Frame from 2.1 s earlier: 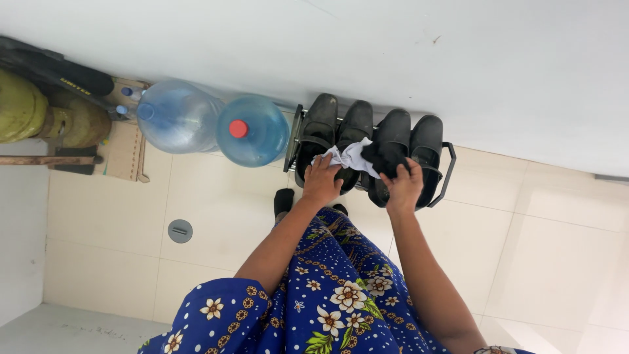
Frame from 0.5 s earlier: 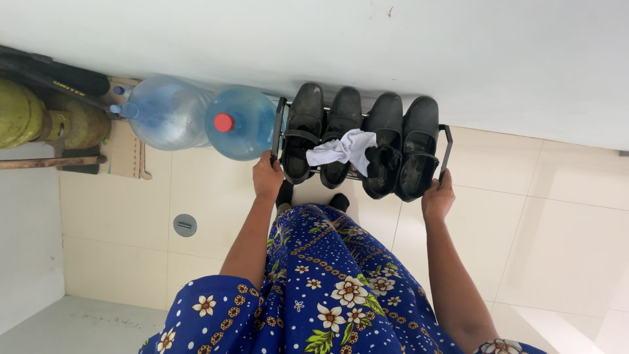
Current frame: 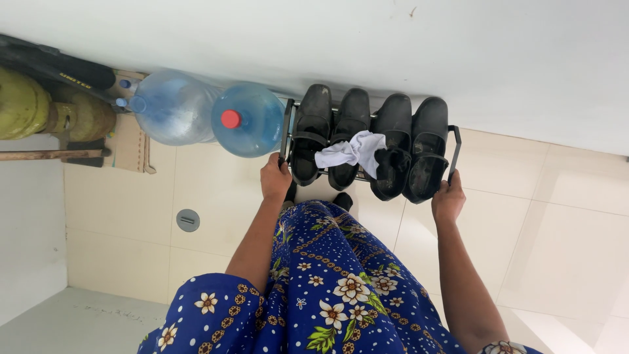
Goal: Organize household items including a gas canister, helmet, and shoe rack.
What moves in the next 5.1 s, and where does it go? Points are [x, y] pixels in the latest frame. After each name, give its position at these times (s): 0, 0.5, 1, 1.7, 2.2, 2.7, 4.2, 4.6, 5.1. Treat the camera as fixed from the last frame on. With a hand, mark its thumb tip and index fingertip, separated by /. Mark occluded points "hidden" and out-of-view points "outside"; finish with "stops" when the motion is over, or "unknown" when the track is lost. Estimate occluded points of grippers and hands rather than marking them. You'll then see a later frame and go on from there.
black shoe rack with shoes: [371, 146] [371, 146] [372, 145] [376, 146] [376, 148] [367, 153] [363, 158] [376, 159] [382, 160]
left hand: [285, 164]/[282, 157] [285, 161]/[281, 154] [286, 159]/[281, 147] [288, 160]/[284, 150] [288, 163]/[285, 153] [272, 141]/[274, 142] [286, 143]/[291, 136] [291, 142]/[293, 134] [294, 141]/[298, 138]
right hand: [445, 183]/[453, 170] [444, 182]/[455, 170] [447, 177]/[445, 179] [449, 174]/[448, 177] [450, 175]/[450, 175] [463, 164]/[446, 170] [446, 149]/[427, 151] [446, 149]/[429, 147] [441, 146]/[430, 143]

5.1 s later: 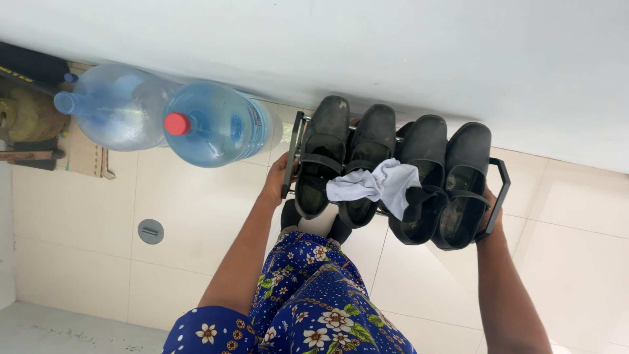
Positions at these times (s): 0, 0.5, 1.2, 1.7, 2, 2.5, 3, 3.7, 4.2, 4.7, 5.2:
black shoe rack with shoes: [393, 177] [393, 171] [399, 160] stops
blue water jug with red cap: [213, 125] [213, 125] [213, 125] [213, 125] [213, 125] [213, 125] [221, 128] [221, 129] [221, 129] [230, 134] [247, 134]
left hand: [299, 158]/[303, 154] [292, 164]/[294, 153] [260, 184]/[255, 171] [202, 192]/[199, 182] [189, 188]/[190, 181] [211, 166]/[203, 162] [217, 143]/[202, 151] [207, 145]/[192, 152] [211, 146]/[194, 149] [214, 149]/[199, 145] [226, 140]/[213, 127]
right hand: [484, 177]/[467, 170] [508, 180]/[484, 172] [410, 163]/[414, 147] [208, 163]/[207, 149] [196, 156]/[200, 142] [201, 111]/[201, 104] [180, 97]/[183, 89] [181, 102]/[192, 97] [188, 98]/[200, 96] [210, 95]/[222, 92] [251, 89]/[265, 98]

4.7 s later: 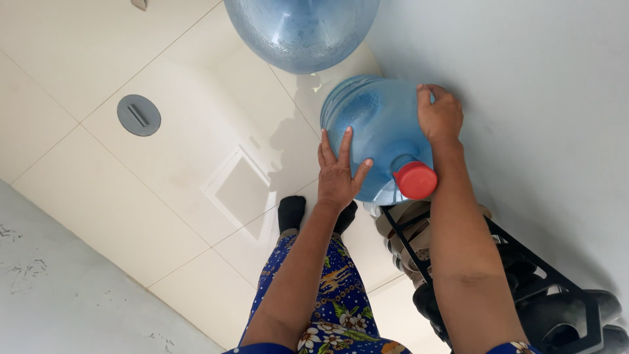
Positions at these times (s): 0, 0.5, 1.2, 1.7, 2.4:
blue water jug with red cap: [383, 140] [394, 153] [396, 153] [398, 152] [384, 166]
left hand: [373, 161]/[348, 129] [395, 164]/[386, 125] [400, 158]/[393, 121] [380, 184]/[364, 150] [319, 139]/[296, 113]
right hand: [422, 86]/[426, 88] [459, 122]/[452, 138] [461, 121]/[457, 137] [453, 134]/[463, 135] [360, 87]/[376, 41]

